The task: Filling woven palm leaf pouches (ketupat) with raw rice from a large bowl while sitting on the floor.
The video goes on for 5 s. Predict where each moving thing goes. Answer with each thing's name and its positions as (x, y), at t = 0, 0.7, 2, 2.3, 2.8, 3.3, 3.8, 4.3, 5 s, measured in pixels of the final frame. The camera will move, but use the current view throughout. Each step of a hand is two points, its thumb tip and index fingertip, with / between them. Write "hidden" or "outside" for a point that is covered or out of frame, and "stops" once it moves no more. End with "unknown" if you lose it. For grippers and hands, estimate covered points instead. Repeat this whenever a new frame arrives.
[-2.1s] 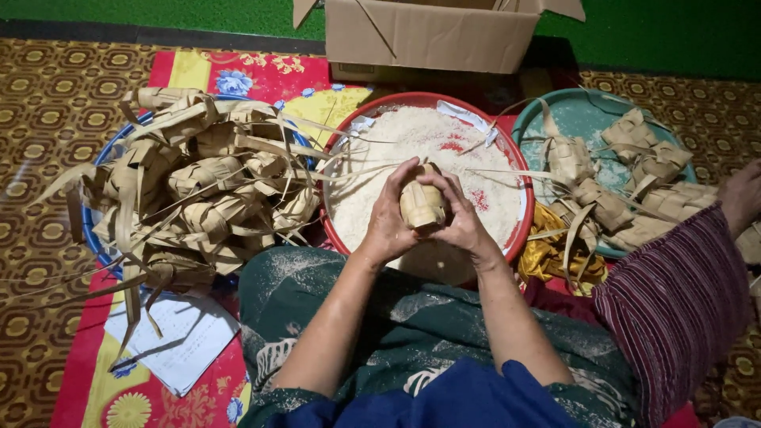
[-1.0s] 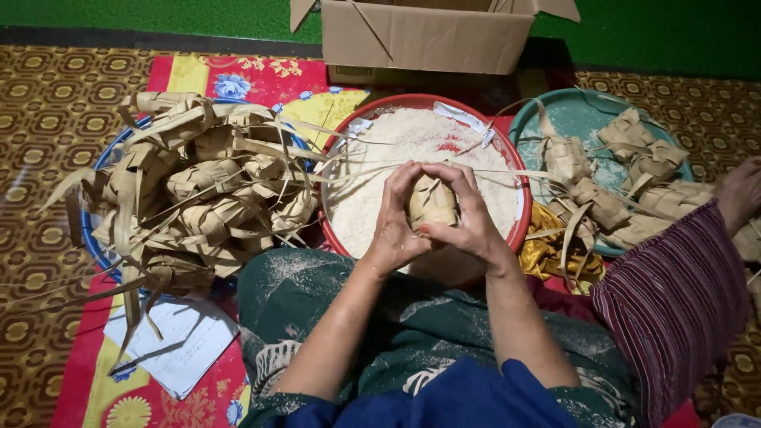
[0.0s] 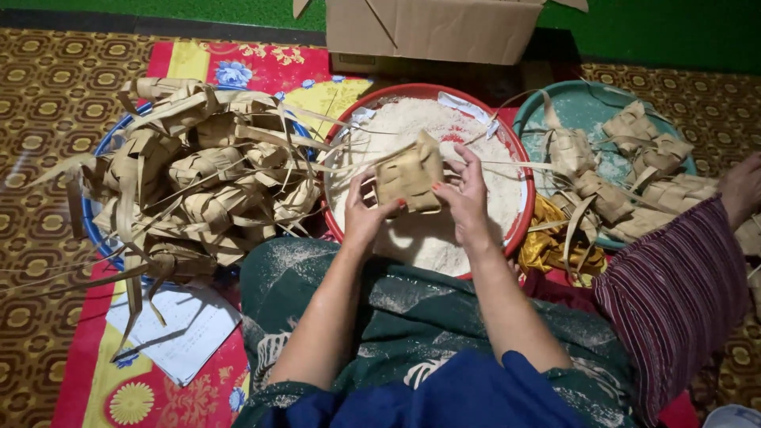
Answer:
woven palm leaf pouch: (409, 177) (390, 183) (311, 174) (330, 174) (383, 193) (396, 198) (399, 196) (400, 195) (411, 190)
left hand: (401, 201)/(368, 171) (409, 212)/(367, 163) (325, 177)/(293, 161) (345, 187)/(310, 166) (399, 207)/(371, 176) (422, 217)/(388, 184) (421, 214)/(410, 173) (420, 212)/(407, 171) (431, 212)/(420, 174)
right hand: (429, 188)/(458, 144) (416, 193)/(414, 192) (395, 235)/(383, 224) (396, 217)/(391, 204) (408, 201)/(406, 184) (401, 187)/(400, 176) (417, 183)/(413, 173) (433, 210)/(440, 177) (475, 176)/(462, 172)

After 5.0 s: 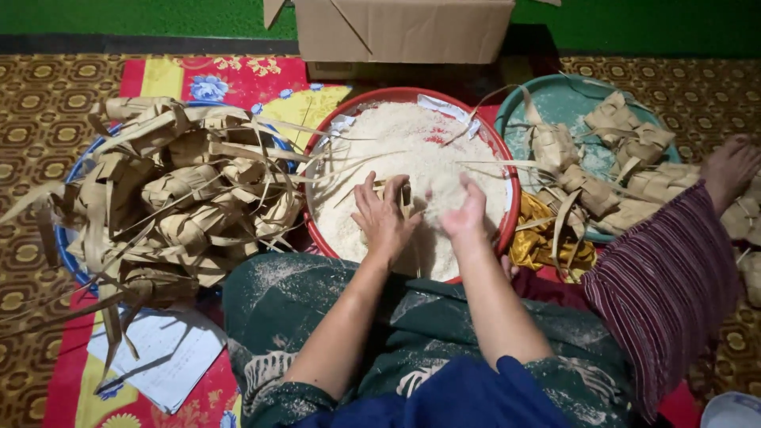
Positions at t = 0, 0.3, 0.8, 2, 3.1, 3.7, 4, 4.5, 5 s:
right hand: (460, 179)/(447, 175) (464, 135)/(448, 139) (463, 186)/(465, 184) (456, 188)/(438, 195) (451, 183)/(426, 189) (473, 128)/(444, 132) (469, 171)/(461, 166) (474, 139)/(447, 145) (458, 158)/(450, 163)

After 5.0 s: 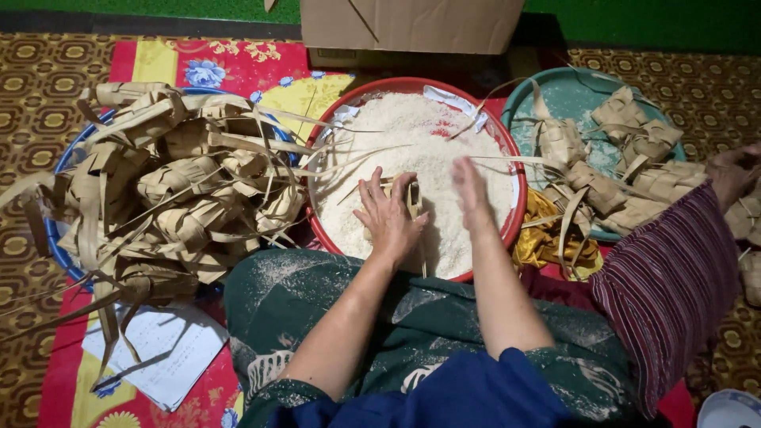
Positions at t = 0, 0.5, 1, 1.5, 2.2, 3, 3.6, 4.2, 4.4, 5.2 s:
right hand: (465, 156)/(455, 160) (471, 153)/(449, 154) (483, 144)/(461, 147) (465, 167)/(442, 167) (462, 159)/(444, 166) (479, 122)/(452, 131) (449, 188)/(436, 188) (474, 128)/(445, 133) (473, 157)/(463, 159) (482, 121)/(451, 125)

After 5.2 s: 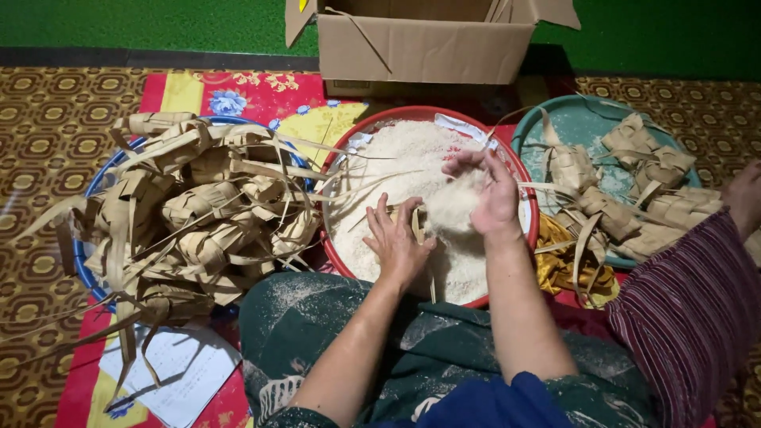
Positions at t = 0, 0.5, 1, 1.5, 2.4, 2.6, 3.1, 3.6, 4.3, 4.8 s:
right hand: (492, 149)/(461, 153) (442, 203)/(438, 204) (481, 151)/(456, 152) (434, 199)/(435, 196) (453, 196)/(451, 193) (442, 205)/(434, 208) (479, 155)/(457, 161) (443, 205)/(446, 205) (470, 165)/(448, 173) (448, 200)/(435, 207)

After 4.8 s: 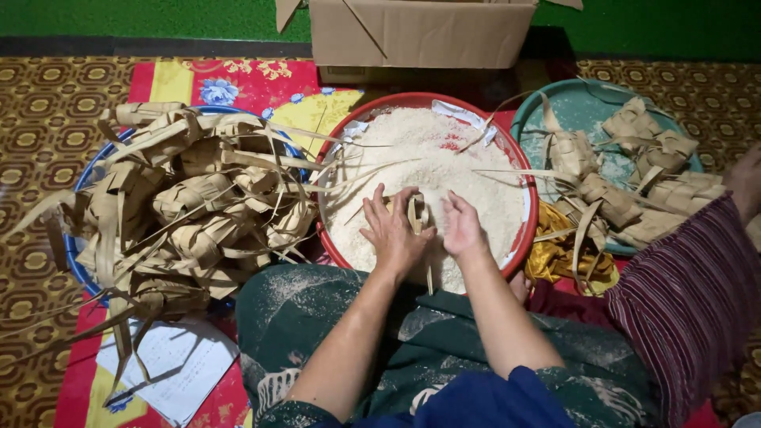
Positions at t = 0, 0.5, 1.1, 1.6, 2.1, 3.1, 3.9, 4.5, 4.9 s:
right hand: (445, 187)/(432, 195) (462, 149)/(447, 152) (450, 204)/(437, 210) (478, 142)/(457, 147) (456, 184)/(445, 183) (461, 177)/(446, 184) (475, 146)/(451, 149) (466, 175)/(452, 178) (480, 142)/(456, 146)

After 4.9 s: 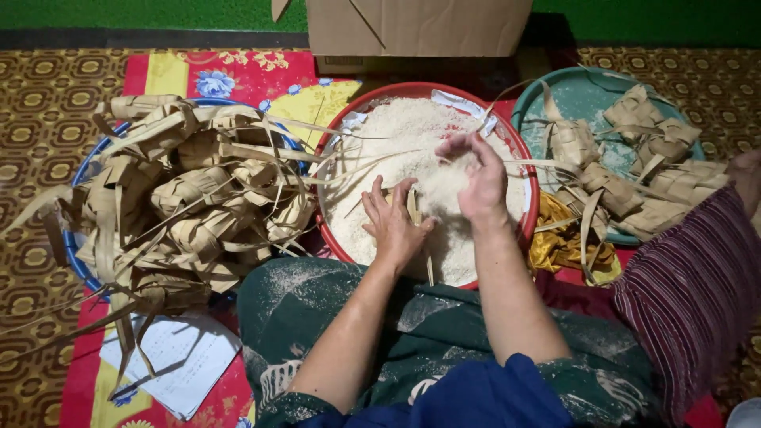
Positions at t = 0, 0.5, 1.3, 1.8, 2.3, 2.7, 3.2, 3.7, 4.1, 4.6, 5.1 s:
woven palm leaf pouch: (407, 204) (410, 204) (409, 205) (406, 205) (409, 205) (409, 206) (405, 205) (410, 205) (409, 210) (404, 209) (389, 208)
left hand: (432, 223)/(412, 185) (433, 224)/(414, 185) (432, 223)/(414, 185) (431, 225)/(412, 186) (433, 224)/(412, 185) (434, 225)/(412, 186) (432, 227)/(412, 186) (431, 224)/(411, 186) (430, 227)/(406, 190) (416, 220)/(405, 187) (411, 219)/(379, 180)
right hand: (479, 132)/(455, 137) (441, 183)/(429, 185) (439, 185)/(441, 183) (463, 153)/(449, 158) (455, 176)/(454, 172) (454, 179)/(441, 180) (459, 147)/(441, 148) (441, 184)/(435, 186) (448, 152)/(432, 154) (405, 218)/(405, 214) (404, 209)/(401, 199)

